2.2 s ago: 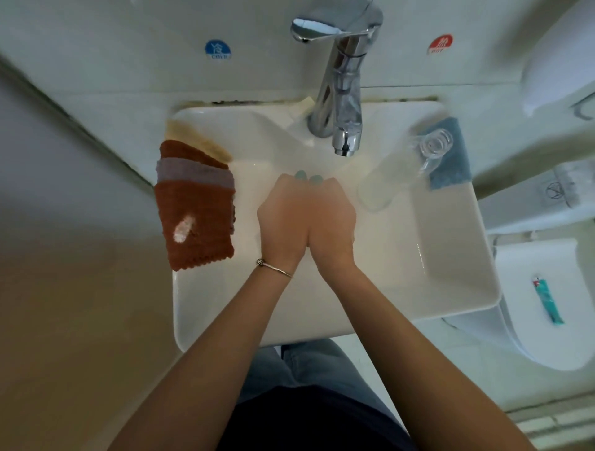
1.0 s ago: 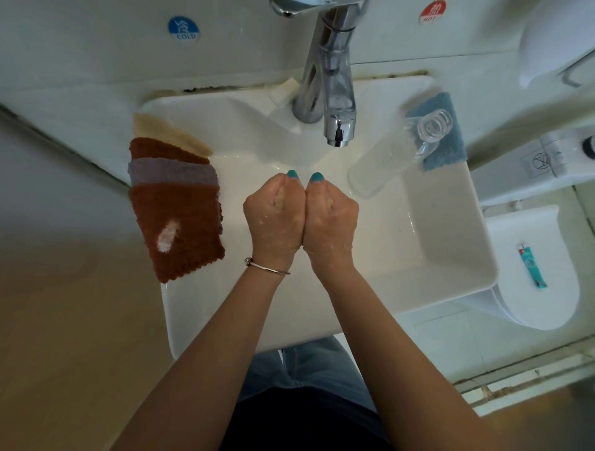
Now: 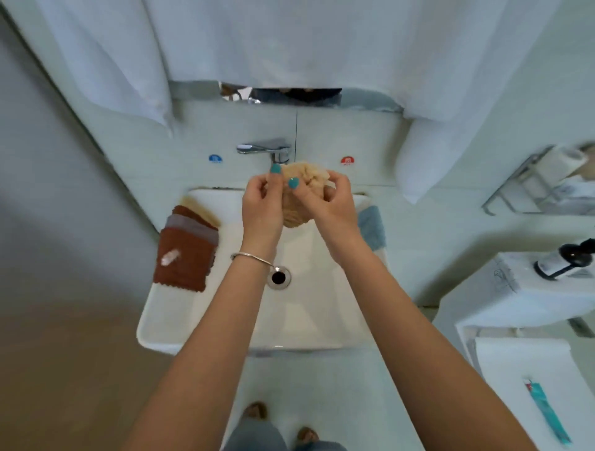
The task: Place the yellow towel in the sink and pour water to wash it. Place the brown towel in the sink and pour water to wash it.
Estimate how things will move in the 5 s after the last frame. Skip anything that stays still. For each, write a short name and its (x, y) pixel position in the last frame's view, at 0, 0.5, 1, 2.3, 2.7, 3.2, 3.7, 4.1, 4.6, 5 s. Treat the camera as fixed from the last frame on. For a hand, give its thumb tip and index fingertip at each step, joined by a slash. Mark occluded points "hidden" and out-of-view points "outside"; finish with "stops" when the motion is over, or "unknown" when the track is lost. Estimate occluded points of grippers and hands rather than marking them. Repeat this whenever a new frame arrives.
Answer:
yellow towel: (301, 192) (337, 81) (324, 63) (286, 136) (301, 181) (333, 259) (401, 277) (397, 242) (388, 241) (386, 243)
left hand: (277, 165)/(282, 181) (311, 73)/(321, 77) (291, 60)/(290, 39) (201, 91)/(214, 89) (212, 139)/(214, 127) (281, 247)/(288, 234) (356, 284)/(365, 260) (356, 258)/(368, 227) (362, 254)/(367, 222) (366, 254)/(360, 228)
right hand: (290, 183)/(310, 177) (336, 70)/(346, 66) (351, 51)/(361, 42) (379, 147)/(376, 100) (391, 164)/(401, 146) (396, 262)/(395, 241) (452, 271)/(447, 251) (439, 234)/(431, 220) (424, 242)/(421, 225) (420, 246)/(419, 231)

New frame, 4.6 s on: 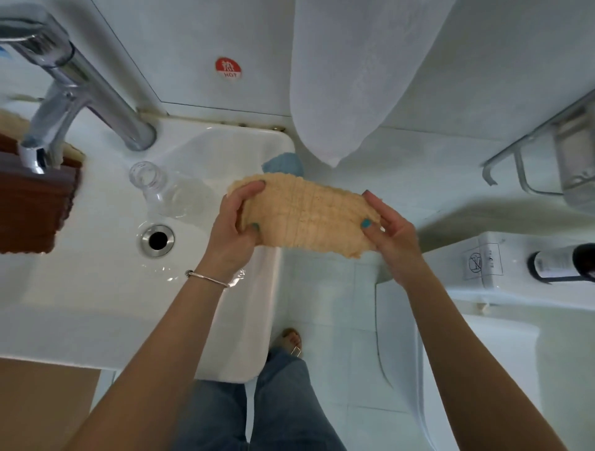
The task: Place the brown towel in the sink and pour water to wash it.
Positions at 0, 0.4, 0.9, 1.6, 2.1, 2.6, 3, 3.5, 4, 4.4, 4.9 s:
yellow towel: (303, 216) (302, 217) (264, 218) stops
brown towel with white smear: (30, 216) (30, 216) (30, 216) (11, 210) (25, 214) (16, 231) (154, 251) (180, 245) stops
clear plastic bottle: (175, 193) (175, 193) (175, 193) (175, 193) (175, 193) (175, 193) (175, 193) (175, 193) (191, 194) (160, 231) (109, 265)
left hand: (256, 233)/(263, 188) (260, 235)/(256, 193) (180, 264)/(184, 249) outside outside outside (108, 202)/(123, 187) (144, 258)/(154, 210) (147, 259)/(157, 210) (146, 261)/(157, 211) (142, 263)/(154, 211)
right hand: (361, 222)/(366, 194) (356, 226)/(362, 200) (256, 246)/(255, 225) outside (23, 196)/(15, 187) (34, 230)/(20, 228) (176, 255)/(193, 246) (178, 277)/(213, 242) (173, 195)/(241, 197) (156, 254)/(209, 230) (121, 297)/(169, 251)

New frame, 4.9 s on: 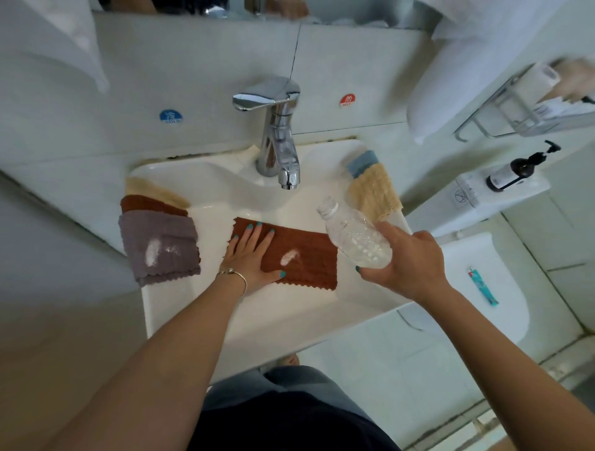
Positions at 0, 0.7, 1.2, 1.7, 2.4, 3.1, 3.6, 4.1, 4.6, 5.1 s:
clear plastic bottle: (356, 235) (373, 250) (374, 253) (367, 255) (350, 213) (339, 185) (328, 205) stops
left hand: (283, 271)/(271, 228) (283, 272)/(270, 228) (283, 272)/(271, 228) (284, 272)/(270, 228) (283, 272)/(269, 227) (283, 272)/(268, 227) (283, 271)/(267, 228) (283, 275)/(264, 231) (281, 280)/(259, 234) (281, 279)/(259, 234)
right hand: (356, 262)/(371, 220) (383, 274)/(388, 232) (384, 277)/(389, 235) (381, 278)/(386, 235) (347, 252)/(369, 212) (317, 206)/(348, 185) (319, 236)/(346, 217) (296, 207)/(313, 170) (228, 128)/(230, 103) (230, 118)/(238, 95)

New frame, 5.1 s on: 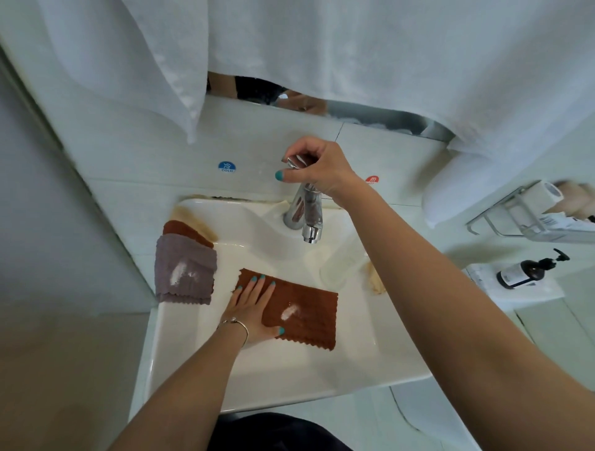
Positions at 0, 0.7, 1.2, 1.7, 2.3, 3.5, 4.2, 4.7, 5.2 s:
brown towel with white smear: (288, 310) (289, 309) (289, 309) (288, 311) (271, 318) (302, 333) (267, 322) (260, 307) (306, 319)
chrome faucet lever handle: (298, 163) (301, 160) (302, 159) (315, 162) stops
left hand: (282, 328)/(271, 279) (283, 327)/(271, 279) (284, 327)/(271, 279) (283, 328)/(270, 281) (265, 340)/(252, 289) (275, 341)/(274, 300) (283, 333)/(272, 288) (268, 322)/(254, 276) (291, 341)/(289, 288)
right hand: (276, 178)/(287, 163) (279, 175)/(289, 160) (280, 174)/(288, 155) (311, 285)/(324, 264) (288, 330)/(301, 291) (329, 345)/(338, 305) (291, 330)/(300, 292) (283, 308)/(289, 277) (335, 334)/(349, 299)

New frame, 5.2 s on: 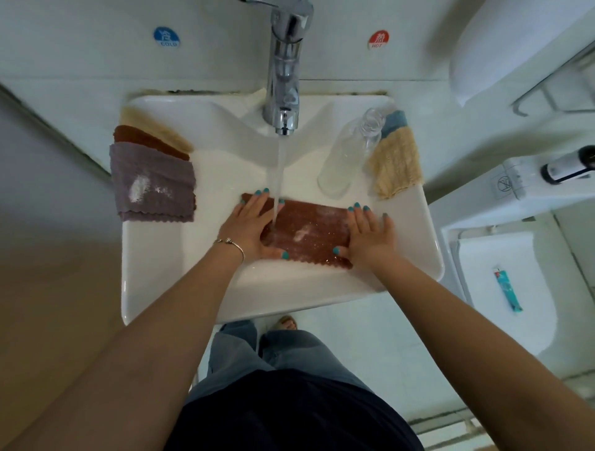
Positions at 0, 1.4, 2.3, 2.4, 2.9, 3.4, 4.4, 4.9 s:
brown towel with white smear: (303, 231) (280, 231) (271, 235) (271, 234) (270, 235) (271, 242) (302, 253) (321, 248)
chrome faucet lever handle: (282, 6) (282, 6) outside outside (264, 9) stops
left hand: (287, 254)/(282, 199) (270, 260)/(254, 201) (268, 264)/(242, 210) (267, 263)/(242, 209) (277, 253)/(251, 201) (275, 253)/(252, 237) (288, 189)/(298, 209) (309, 181)/(321, 206)
right hand: (336, 245)/(353, 207) (313, 242)/(332, 209) (248, 70)/outside (252, 65)/outside (307, 232)/(302, 197) (290, 245)/(297, 239) (299, 183)/(295, 202) (318, 176)/(319, 201)

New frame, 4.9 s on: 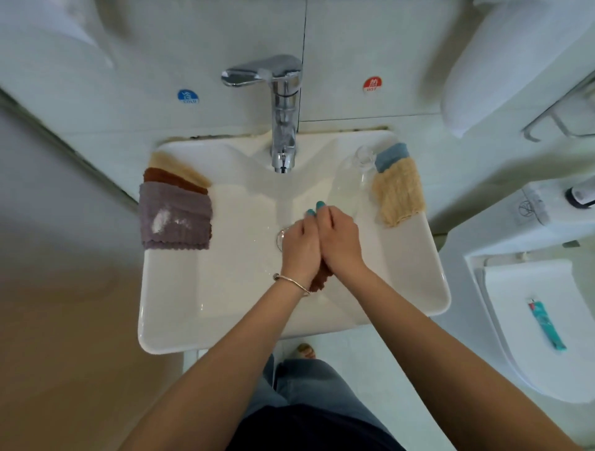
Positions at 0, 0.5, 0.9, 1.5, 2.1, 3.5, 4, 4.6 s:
brown towel with white smear: (321, 276) (312, 243) (331, 269) (322, 270) (314, 264) (313, 265) (316, 269) (301, 261)
left hand: (309, 213)/(320, 236) (298, 205)/(309, 218) (326, 199)/(334, 223) (327, 183)/(335, 208) (322, 174)/(324, 203) (315, 184)/(317, 209) (316, 192)/(320, 209) (313, 189)/(315, 204)
right hand: (318, 207)/(318, 232) (305, 214)/(307, 240) (332, 195)/(328, 219) (339, 189)/(329, 209) (337, 175)/(325, 200) (321, 187)/(317, 210) (322, 197)/(322, 207) (310, 200)/(310, 216)

